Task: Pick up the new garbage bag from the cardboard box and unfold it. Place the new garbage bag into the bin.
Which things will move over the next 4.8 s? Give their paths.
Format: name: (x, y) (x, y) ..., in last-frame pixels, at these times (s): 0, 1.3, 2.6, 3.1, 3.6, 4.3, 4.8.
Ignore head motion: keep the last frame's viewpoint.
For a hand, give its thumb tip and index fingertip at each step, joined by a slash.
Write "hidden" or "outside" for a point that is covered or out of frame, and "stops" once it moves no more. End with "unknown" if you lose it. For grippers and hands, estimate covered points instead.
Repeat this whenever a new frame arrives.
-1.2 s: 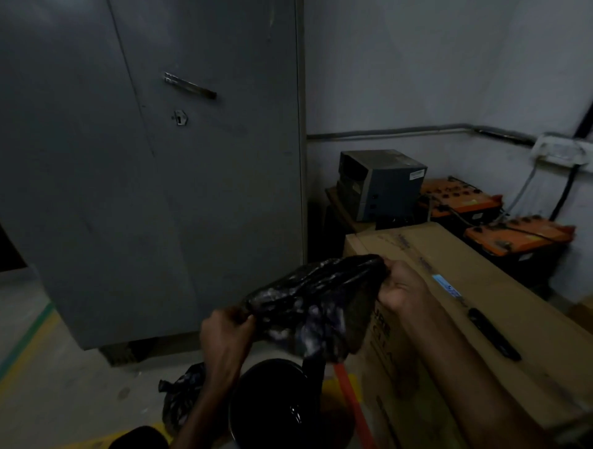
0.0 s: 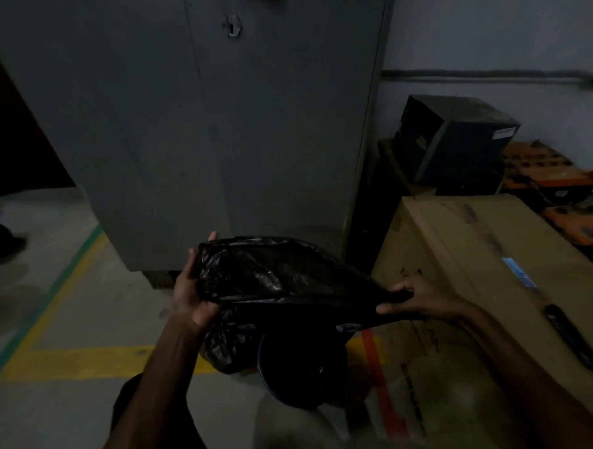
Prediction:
black plastic garbage bag: (292, 278) (302, 352) (301, 347) (296, 367) (297, 365) (300, 353) hidden
left hand: (202, 252)/(223, 243) (232, 322)/(252, 324) (239, 322)/(257, 330) unknown
right hand: (376, 309)/(375, 301) (362, 332)/(352, 339) (351, 343)/(343, 350) (350, 398)/(347, 394) (355, 400)/(352, 389) (307, 360)/(306, 355) unknown

